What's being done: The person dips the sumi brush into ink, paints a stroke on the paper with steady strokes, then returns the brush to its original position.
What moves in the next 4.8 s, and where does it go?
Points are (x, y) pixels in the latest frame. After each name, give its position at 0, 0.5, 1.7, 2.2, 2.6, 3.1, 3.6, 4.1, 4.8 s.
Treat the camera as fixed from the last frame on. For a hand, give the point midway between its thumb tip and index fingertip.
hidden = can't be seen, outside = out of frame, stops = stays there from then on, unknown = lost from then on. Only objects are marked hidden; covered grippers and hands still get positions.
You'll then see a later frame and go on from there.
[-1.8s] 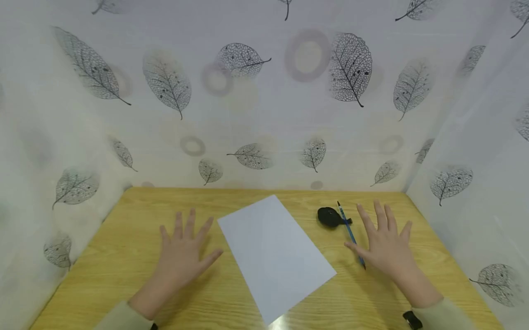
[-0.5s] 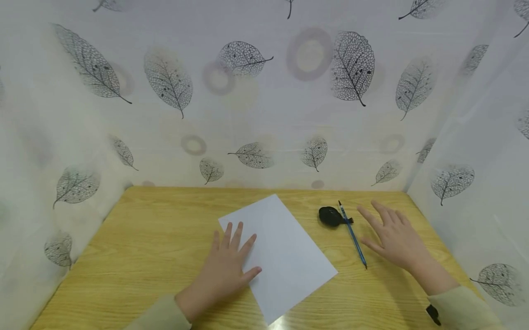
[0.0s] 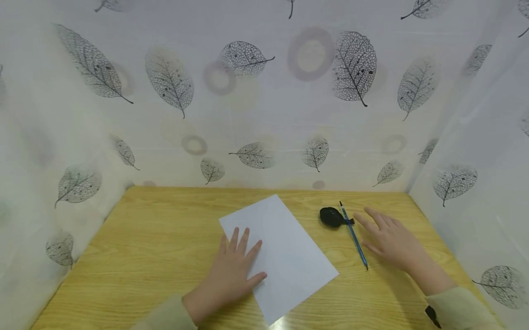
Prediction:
left hand: (263, 258) (265, 264) (262, 273) (254, 274) (250, 273) stops
right hand: (359, 230) (355, 233) (353, 238) (352, 238) (350, 238) (351, 240) (353, 241) (355, 241) (358, 230)

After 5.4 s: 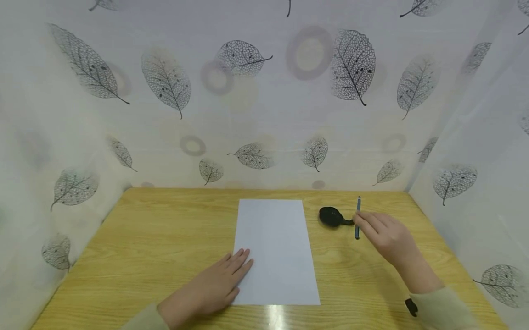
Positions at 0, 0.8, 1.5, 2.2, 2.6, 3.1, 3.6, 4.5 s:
blue sumi brush: (358, 218) (357, 214) (360, 208) (355, 209) (355, 209) (355, 209) (358, 209) (370, 210)
right hand: (360, 217) (353, 211) (358, 208) (353, 209) (355, 209) (355, 208) (357, 207) (371, 207)

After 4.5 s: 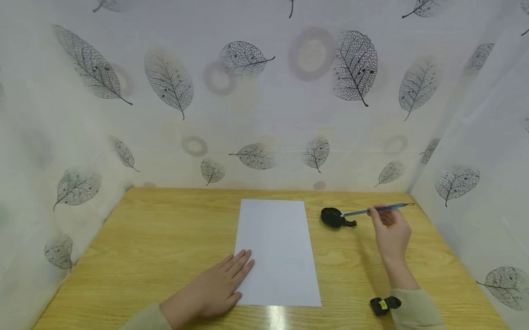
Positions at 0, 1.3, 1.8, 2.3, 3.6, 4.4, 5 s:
blue sumi brush: (372, 211) (381, 212) (385, 212) (381, 213) (386, 214) (381, 206) (366, 202)
right hand: (373, 207) (382, 209) (386, 210) (383, 210) (387, 210) (380, 203) (366, 200)

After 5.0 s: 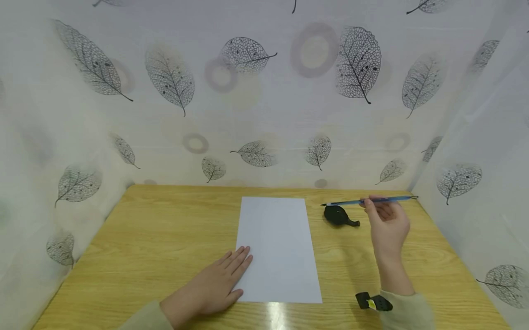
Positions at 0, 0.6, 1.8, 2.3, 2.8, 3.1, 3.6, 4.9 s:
blue sumi brush: (368, 201) (345, 200) (309, 208) (297, 213) (292, 216) (288, 216) stops
right hand: (368, 199) (347, 199) (309, 207) (296, 211) (290, 214) (287, 215) stops

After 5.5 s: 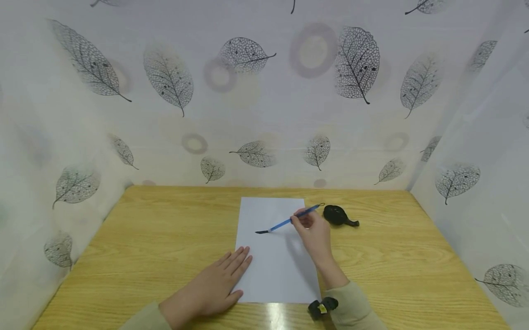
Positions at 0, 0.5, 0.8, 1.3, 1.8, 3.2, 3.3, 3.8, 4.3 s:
blue sumi brush: (293, 218) (300, 219) (305, 219) (313, 219) (318, 220) (323, 221) stops
right hand: (292, 217) (300, 217) (306, 217) (313, 218) (318, 218) (323, 220) stops

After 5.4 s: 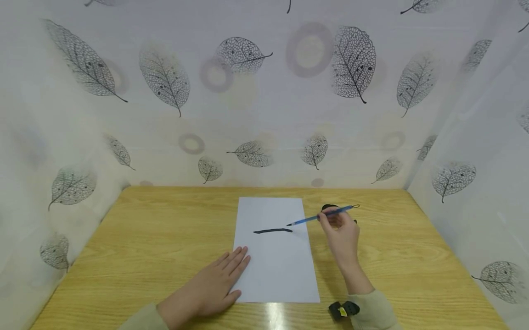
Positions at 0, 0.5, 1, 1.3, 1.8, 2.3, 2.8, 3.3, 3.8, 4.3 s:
blue sumi brush: (322, 215) (324, 213) (328, 210) (331, 209) (339, 208) (345, 211) (354, 215) (358, 221) (356, 226) (353, 229)
right hand: (321, 214) (324, 212) (327, 210) (329, 208) (336, 207) (342, 210) (350, 213) (354, 219) (353, 224) (351, 228)

